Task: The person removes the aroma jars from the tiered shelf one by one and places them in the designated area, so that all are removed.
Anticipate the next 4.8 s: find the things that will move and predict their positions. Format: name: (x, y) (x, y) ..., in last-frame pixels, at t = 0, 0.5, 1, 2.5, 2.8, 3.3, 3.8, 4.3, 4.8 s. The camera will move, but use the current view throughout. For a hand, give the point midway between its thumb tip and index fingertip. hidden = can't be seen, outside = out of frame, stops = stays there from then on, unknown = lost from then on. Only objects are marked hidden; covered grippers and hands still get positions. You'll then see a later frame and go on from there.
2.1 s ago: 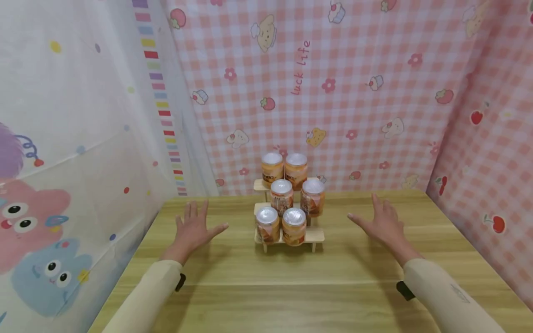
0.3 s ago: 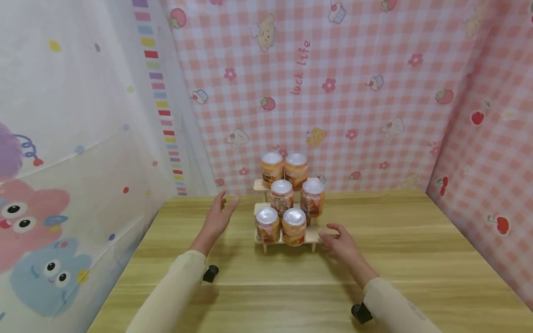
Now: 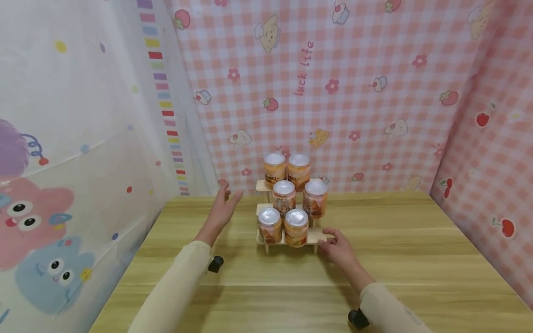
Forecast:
orange aroma jar with silver lid: (275, 169) (275, 169) (274, 169) (240, 166) (227, 176) (224, 213) (233, 245) (259, 264) (283, 266)
left hand: (235, 183) (244, 163) (266, 157) (242, 158) (228, 167) (225, 204) (234, 236) (260, 255) (283, 256)

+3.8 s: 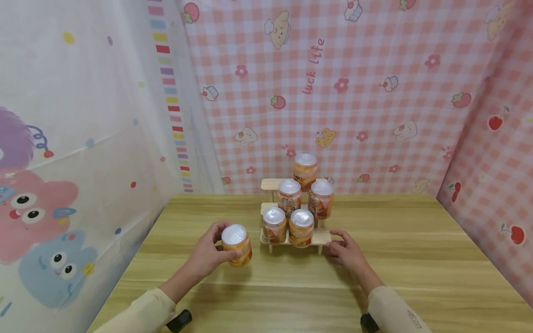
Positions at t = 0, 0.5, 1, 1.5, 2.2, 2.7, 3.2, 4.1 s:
orange aroma jar with silver lid: (236, 244) (263, 264) (287, 266) stops
left hand: (238, 234) (265, 255) (287, 256) (288, 255) (283, 254) (279, 253) (278, 240) (278, 174)

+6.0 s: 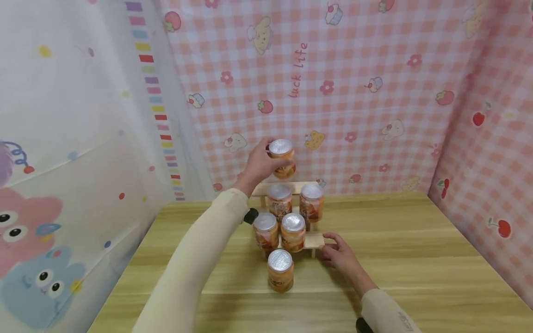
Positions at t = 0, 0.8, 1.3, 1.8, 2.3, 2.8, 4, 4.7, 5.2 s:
orange aroma jar with silver lid: (282, 158) (255, 174) (243, 197) (237, 218) (239, 234) (244, 253) (254, 266) stops
left hand: (283, 150) (256, 165) (245, 189) (240, 208) (241, 225) (246, 243) (248, 213) (275, 190) (279, 192)

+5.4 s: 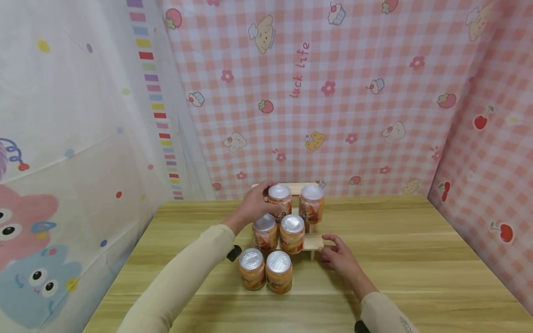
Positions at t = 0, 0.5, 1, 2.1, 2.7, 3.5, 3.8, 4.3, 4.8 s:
brown-orange aroma jar with silver lid: (280, 201) (262, 173) (224, 200) (223, 267) stops
left hand: (279, 193) (262, 166) (226, 192) (224, 256) (225, 244) (226, 201) (235, 190) (250, 182) (255, 185)
right hand: (318, 240) (317, 240) (317, 240) (317, 239) (318, 240) (327, 237) (332, 223) (333, 194) (314, 188)

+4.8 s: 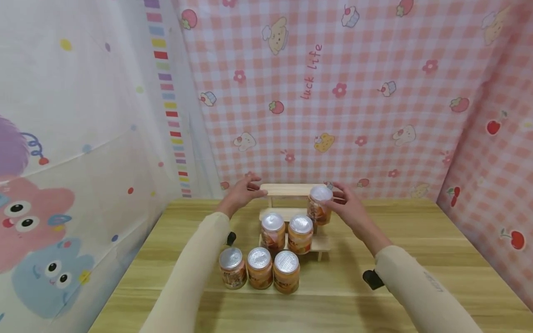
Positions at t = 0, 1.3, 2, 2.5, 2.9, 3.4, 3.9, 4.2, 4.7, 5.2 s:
pink-orange aroma jar with silver lid: (320, 204) (324, 204) (338, 224) (331, 247) (318, 265) (314, 270) stops
right hand: (323, 189) (320, 193) (335, 212) (327, 236) (314, 254) (309, 259) (314, 247) (315, 238) (315, 218) (303, 219)

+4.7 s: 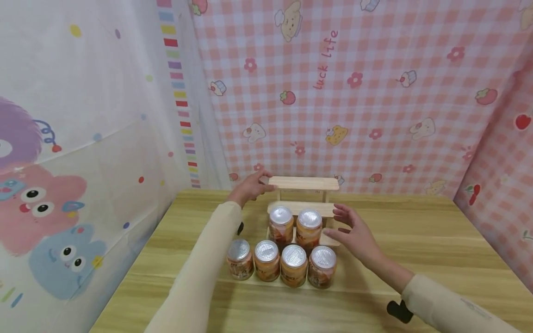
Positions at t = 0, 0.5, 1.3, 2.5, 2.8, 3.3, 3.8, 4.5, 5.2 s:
orange aroma jar with silver lid: (309, 228) (309, 228) (309, 228) (340, 221) (350, 226) (357, 243) (354, 255) (351, 263) (351, 263)
right hand: (325, 214) (313, 214) (306, 219) (337, 211) (346, 216) (353, 232) (351, 244) (349, 241) (328, 220)

